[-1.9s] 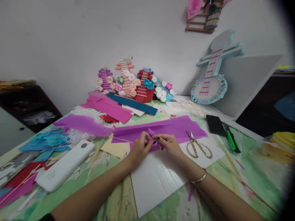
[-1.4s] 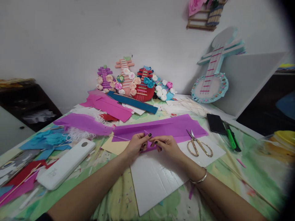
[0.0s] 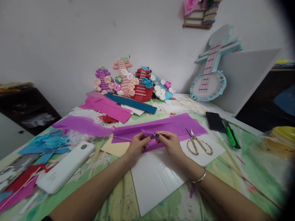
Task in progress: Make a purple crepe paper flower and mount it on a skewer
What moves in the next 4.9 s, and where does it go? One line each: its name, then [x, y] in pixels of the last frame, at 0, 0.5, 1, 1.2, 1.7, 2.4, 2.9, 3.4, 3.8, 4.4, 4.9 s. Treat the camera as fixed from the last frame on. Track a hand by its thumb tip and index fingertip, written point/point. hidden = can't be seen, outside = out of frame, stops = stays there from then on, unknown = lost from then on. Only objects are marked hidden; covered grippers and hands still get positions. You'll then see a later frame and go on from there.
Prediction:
pleated purple crepe paper: [149, 138] [149, 138] [149, 139] [149, 138] [150, 136] [151, 135] [152, 136] [143, 148] [147, 146] [149, 144] [149, 146]
left hand: [154, 137]/[153, 136] [155, 140]/[153, 137] [155, 141]/[154, 137] [156, 141]/[155, 137] [154, 140]/[153, 138] [154, 139]/[154, 138] [153, 142]/[154, 140] [150, 141]/[149, 142] [151, 140]/[153, 143] [153, 145]/[148, 150] [152, 142]/[151, 145]
right hand: [157, 135]/[155, 133] [155, 137]/[153, 135] [154, 138]/[153, 137] [154, 138]/[153, 136] [156, 136]/[156, 136] [156, 136]/[155, 136] [157, 136]/[156, 136] [151, 146]/[150, 145] [153, 142]/[152, 141] [156, 141]/[156, 138] [153, 144]/[151, 143]

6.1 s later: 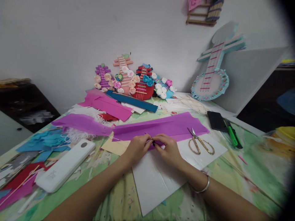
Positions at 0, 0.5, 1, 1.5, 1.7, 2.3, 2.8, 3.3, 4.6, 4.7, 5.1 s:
left hand: [151, 141]/[152, 143] [151, 140]/[153, 142] [150, 140]/[154, 141] [152, 142]/[156, 144] [152, 141]/[155, 143] [153, 141]/[156, 141] [153, 140]/[154, 142] [152, 140]/[153, 141] [153, 136]/[151, 135] [152, 136]/[152, 134] [151, 138]/[153, 137]
right hand: [156, 143]/[150, 139] [158, 143]/[152, 138] [158, 137]/[154, 133] [156, 141]/[157, 135] [156, 141]/[157, 137] [156, 141]/[158, 138] [156, 142]/[157, 137] [157, 142]/[158, 135] [156, 141]/[156, 135] stops

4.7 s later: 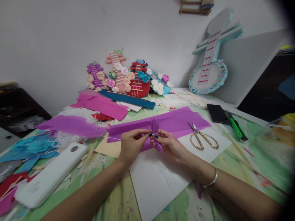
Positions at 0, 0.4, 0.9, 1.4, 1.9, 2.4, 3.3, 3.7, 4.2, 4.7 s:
pleated purple crepe paper: [155, 136] [155, 136] [153, 136] [154, 137] [154, 137] [152, 136] [154, 136] [153, 136] [152, 135] [152, 141]
white string: [118, 139] [119, 140] [119, 143] [119, 144] [119, 145] [118, 142] [120, 141] [120, 141] [119, 141] [119, 143]
left hand: [149, 134]/[150, 131] [149, 136]/[151, 134] [154, 138]/[150, 138] [154, 139]/[153, 139] [156, 138]/[155, 139] [149, 139]/[151, 133] [153, 136]/[153, 135] [151, 136]/[155, 137] [150, 134]/[153, 138] [150, 140]/[153, 144]
right hand: [154, 138]/[154, 132] [154, 138]/[154, 133] [153, 138]/[157, 134] [156, 137]/[158, 137] [155, 136]/[155, 140] [154, 135]/[155, 139] [157, 133]/[158, 136] [158, 131]/[159, 135] [158, 133]/[158, 135] [155, 135]/[156, 139]

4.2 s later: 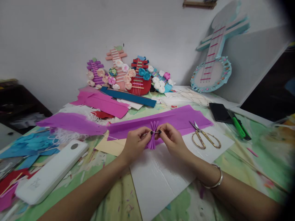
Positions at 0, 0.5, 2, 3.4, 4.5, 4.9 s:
pleated purple crepe paper: [153, 134] [153, 140] [150, 144] [151, 149] [155, 146] [153, 146]
left hand: [151, 133]/[154, 136] [151, 138]/[154, 142] [153, 139]/[155, 141] [147, 141]/[150, 144] [155, 142]/[152, 139] [153, 140]/[153, 138]
right hand: [159, 131]/[159, 134] [156, 133]/[157, 137] [157, 143]/[158, 134] [152, 146]/[153, 145] [155, 142]/[155, 142] [155, 142]/[153, 139]

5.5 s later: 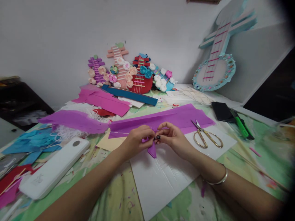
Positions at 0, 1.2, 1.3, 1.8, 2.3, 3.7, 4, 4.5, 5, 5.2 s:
pleated purple crepe paper: [152, 144] [154, 140] [155, 140] [157, 137] [156, 136] [157, 140] [155, 138] [156, 137] [153, 140] [155, 141]
white string: [122, 133] [123, 133] [122, 133] [122, 133] [122, 134] [121, 133] [121, 135] [121, 135] [120, 140] [122, 141]
left hand: [153, 139]/[155, 141] [154, 137]/[156, 140] [154, 137]/[157, 139] [154, 137]/[155, 138] [153, 136]/[154, 137] [151, 135]/[155, 135] [151, 135]/[153, 136] [148, 134]/[153, 137] [155, 135]/[146, 139] [153, 137]/[148, 142]
right hand: [157, 137]/[160, 129] [157, 136]/[161, 132] [157, 135]/[162, 132] [160, 133]/[163, 130] [161, 134]/[162, 131] [159, 136]/[158, 139] [157, 136]/[159, 138] [158, 135]/[161, 136] [157, 138]/[160, 142] [159, 140]/[163, 144]

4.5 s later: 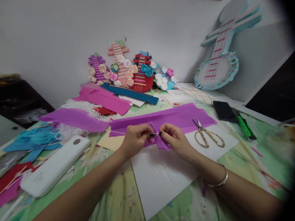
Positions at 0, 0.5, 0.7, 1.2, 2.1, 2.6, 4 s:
pleated purple crepe paper: [157, 136] [154, 139] [156, 140] [153, 135] [158, 142] [158, 140] [154, 138]
white string: [121, 134] [121, 139] [122, 140] [122, 140] [123, 140] [123, 141] [122, 138]
left hand: [149, 133]/[154, 136] [155, 134]/[147, 138] [154, 136]/[149, 141] [152, 128]/[149, 138] [152, 139]/[154, 143] [154, 139]/[156, 143] [157, 140]/[158, 136]
right hand: [159, 134]/[162, 135] [158, 137]/[161, 141] [160, 139]/[164, 143] [163, 129]/[162, 137] [161, 139]/[164, 146] [164, 140]/[165, 146] [159, 132]/[160, 133]

